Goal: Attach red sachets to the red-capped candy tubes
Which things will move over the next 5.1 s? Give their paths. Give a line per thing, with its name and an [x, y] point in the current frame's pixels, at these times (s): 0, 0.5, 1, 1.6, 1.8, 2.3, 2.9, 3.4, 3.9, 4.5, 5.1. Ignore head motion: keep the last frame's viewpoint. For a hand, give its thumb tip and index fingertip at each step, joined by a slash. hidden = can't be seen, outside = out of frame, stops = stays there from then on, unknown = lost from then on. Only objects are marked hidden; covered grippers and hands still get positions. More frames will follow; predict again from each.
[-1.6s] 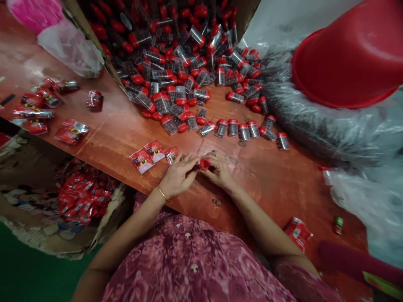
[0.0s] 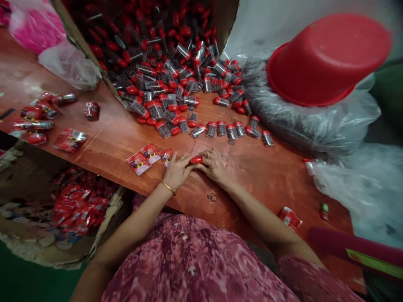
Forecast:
red printed sachet: [196, 161] [157, 155] hidden hidden hidden hidden hidden hidden hidden hidden hidden
red-capped clear tube: [197, 159] [159, 153] hidden hidden hidden hidden hidden hidden hidden hidden hidden
red printed sachet: [166, 156] [166, 156] [166, 156] [170, 153] [167, 148] [164, 159] [158, 161] [160, 158] [167, 163] [166, 157] [160, 154]
red-capped clear tube: [163, 129] [163, 129] [174, 135] [183, 147] [184, 147] [184, 147] [181, 145] [183, 163] [188, 172] [185, 167] [175, 162]
left hand: [193, 165]/[197, 158] [161, 161]/[164, 156] [66, 204]/[66, 206] [173, 159]/[175, 158] [170, 155]/[173, 152] [167, 162]/[168, 169] [160, 158]/[159, 163] [160, 156]/[160, 162] [167, 160]/[169, 165] [176, 164]/[173, 160] [174, 163]/[170, 161]
right hand: [194, 165]/[193, 162] [193, 149]/[190, 143] [174, 138]/[174, 123] [189, 157]/[185, 155] [179, 153]/[174, 158] [167, 163]/[168, 170] [175, 149]/[180, 146] [182, 165]/[186, 160] [185, 174]/[186, 172] [181, 170]/[182, 167] [178, 168]/[178, 166]

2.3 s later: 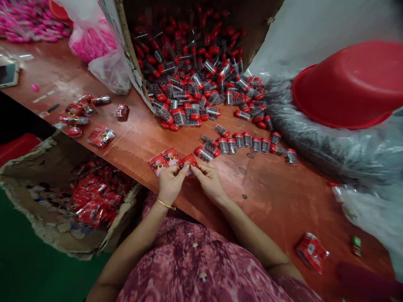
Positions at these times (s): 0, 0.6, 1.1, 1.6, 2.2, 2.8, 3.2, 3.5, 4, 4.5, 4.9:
red-capped clear tube: [204, 154] [203, 152] [202, 169] [211, 178] [208, 173] [199, 167] [187, 165] hidden hidden hidden hidden
left hand: [189, 166]/[188, 174] [184, 161]/[181, 166] [183, 160]/[180, 165] [191, 164]/[191, 170] [200, 169]/[195, 165] [198, 168]/[193, 165] [194, 170]/[193, 171] unknown
right hand: [191, 167]/[189, 174] [196, 154]/[200, 153] [201, 172]/[204, 167] [207, 181]/[207, 178] [203, 175]/[203, 173] [201, 173]/[199, 171] [187, 175]/[196, 176] [171, 140]/[175, 134] [181, 142]/[182, 130] [196, 160]/[195, 154] [184, 156]/[182, 162]

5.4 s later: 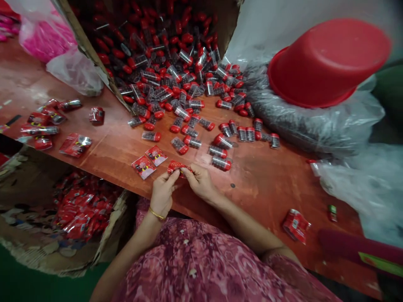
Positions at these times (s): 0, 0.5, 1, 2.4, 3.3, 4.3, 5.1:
red printed sachet: [178, 169] [189, 166] [186, 167] [172, 163] [170, 164] [182, 155] [182, 157]
red-capped clear tube: [220, 164] [218, 168] [219, 167] [191, 172] [186, 178] [193, 169] [207, 166]
left hand: [183, 170]/[181, 170] [191, 166]/[185, 171] [187, 165]/[185, 171] [185, 165]/[188, 171] [185, 170]/[187, 167] [186, 165]/[185, 160] [182, 156]/[179, 162]
right hand: [182, 169]/[183, 177] [222, 179]/[218, 170] [221, 172]/[218, 165] [193, 175]/[192, 174] [188, 178]/[186, 179] [197, 173]/[195, 169] [212, 170]/[213, 167]

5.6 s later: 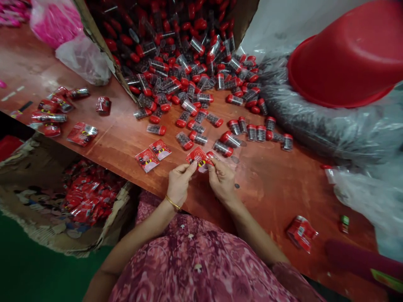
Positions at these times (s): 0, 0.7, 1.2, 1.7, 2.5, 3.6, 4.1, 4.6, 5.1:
red printed sachet: [200, 159] [184, 156] [190, 159] [186, 154] [199, 159] hidden hidden hidden hidden
red-capped clear tube: [212, 158] [213, 163] [209, 174] [204, 169] [202, 160] hidden hidden hidden hidden
red-capped clear tube: [184, 141] [184, 141] [184, 141] [184, 141] [184, 141] [183, 142] [193, 155] [194, 157] [195, 158]
red-capped clear tube: [198, 138] [198, 138] [198, 138] [198, 138] [198, 138] hidden [204, 143] stops
left hand: [200, 162]/[198, 168] [182, 156]/[181, 160] [189, 158]/[189, 163] [198, 165]/[193, 164] [201, 166]/[202, 160] [85, 206]/[78, 205] [165, 152]/[165, 150] [166, 149]/[167, 147] unknown
right hand: [207, 165]/[202, 161] [212, 169]/[218, 161] [209, 182]/[211, 169] [203, 176]/[206, 164] [201, 167]/[198, 156] [182, 149]/[178, 140] [192, 165]/[192, 153] [193, 161]/[191, 154] [185, 152]/[179, 156]

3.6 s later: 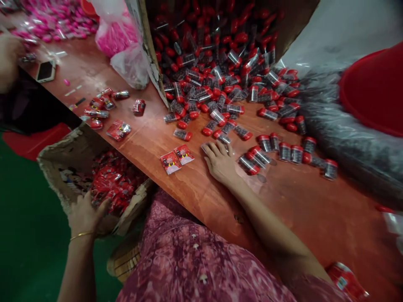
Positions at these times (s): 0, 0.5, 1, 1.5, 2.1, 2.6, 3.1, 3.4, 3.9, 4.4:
red printed sachet: hidden hidden hidden hidden [204, 179] [202, 174] [198, 169] [204, 170] [207, 165] [201, 163]
red-capped clear tube: [208, 149] [218, 164] [219, 166] [221, 167] [224, 169] [222, 168] [225, 176] [223, 191] [223, 183] [217, 179]
left hand: [112, 192]/[106, 190] [188, 156]/[187, 154] [190, 153]/[190, 151] unknown
right hand: [206, 156]/[203, 146] [213, 174]/[215, 161] [216, 170]/[215, 162] [212, 160]/[204, 163] [213, 181]/[209, 189] [228, 168]/[215, 162] [230, 182]/[226, 179] [230, 195]/[225, 196] [225, 187]/[220, 187] [218, 185]/[214, 183]

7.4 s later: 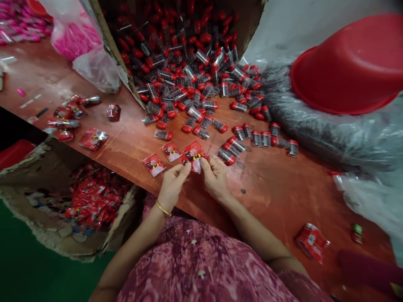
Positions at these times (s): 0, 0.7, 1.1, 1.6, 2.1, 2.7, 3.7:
red printed sachet: [195, 155] [207, 140] [205, 144] [179, 156] [182, 165] [190, 169] [181, 167]
red-capped clear tube: hidden [209, 164] [209, 164] [209, 164] [207, 170] [207, 178] [191, 170]
red printed sachet: hidden [191, 148] [194, 149] [200, 151] stops
left hand: [190, 162]/[194, 170] [189, 150]/[185, 149] [200, 150]/[199, 146] [180, 151]/[179, 157] [182, 159]/[181, 165] [192, 163]/[190, 168] [198, 169]/[194, 164]
right hand: [203, 160]/[204, 173] [212, 140]/[214, 152] [212, 143]/[208, 146] [223, 158]/[217, 154] [210, 176]/[210, 167] [209, 184]/[204, 172] [196, 174]/[198, 171]

